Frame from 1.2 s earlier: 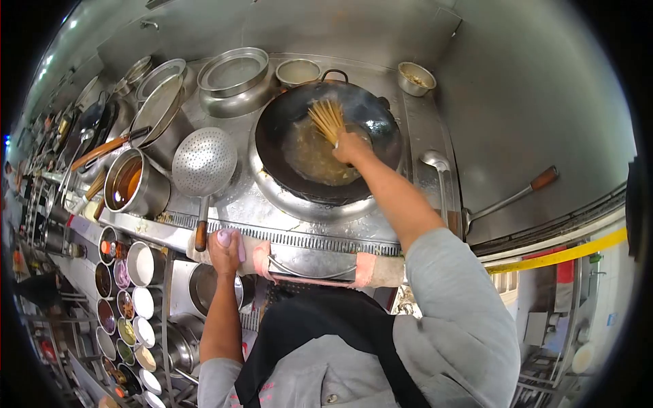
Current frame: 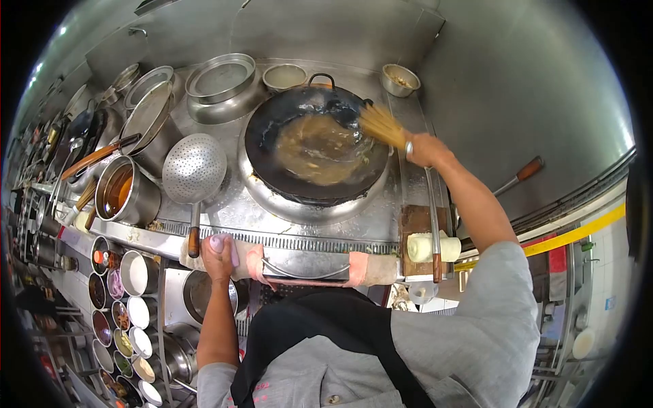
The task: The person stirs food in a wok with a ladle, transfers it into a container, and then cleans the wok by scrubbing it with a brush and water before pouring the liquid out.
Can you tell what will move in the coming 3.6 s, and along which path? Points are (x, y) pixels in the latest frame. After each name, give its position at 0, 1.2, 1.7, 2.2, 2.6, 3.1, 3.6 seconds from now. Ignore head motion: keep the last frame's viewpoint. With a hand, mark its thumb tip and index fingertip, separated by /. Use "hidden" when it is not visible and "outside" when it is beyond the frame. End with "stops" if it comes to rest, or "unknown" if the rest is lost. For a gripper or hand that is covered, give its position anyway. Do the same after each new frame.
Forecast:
black wok: (317, 145) (317, 143) (317, 144) (314, 150) (316, 147) (327, 133) (348, 123)
bamboo wok brush: (390, 131) (297, 154) (306, 147) (390, 173) (402, 230) (386, 239) (382, 239)
pink cloth: (225, 248) (299, 221) (309, 210) (280, 223) (272, 213) (278, 182) (305, 181)
left hand: (228, 240)/(218, 238) (289, 199)/(299, 205) (308, 196)/(306, 194) (282, 212)/(285, 206) (275, 202)/(278, 196) (284, 172)/(285, 166) (315, 179)/(297, 164)
right hand: (409, 156)/(405, 136) (323, 178)/(317, 152) (326, 173)/(323, 151) (408, 207)/(407, 176) (403, 251)/(410, 233) (394, 252)/(386, 249) (392, 250)/(383, 249)

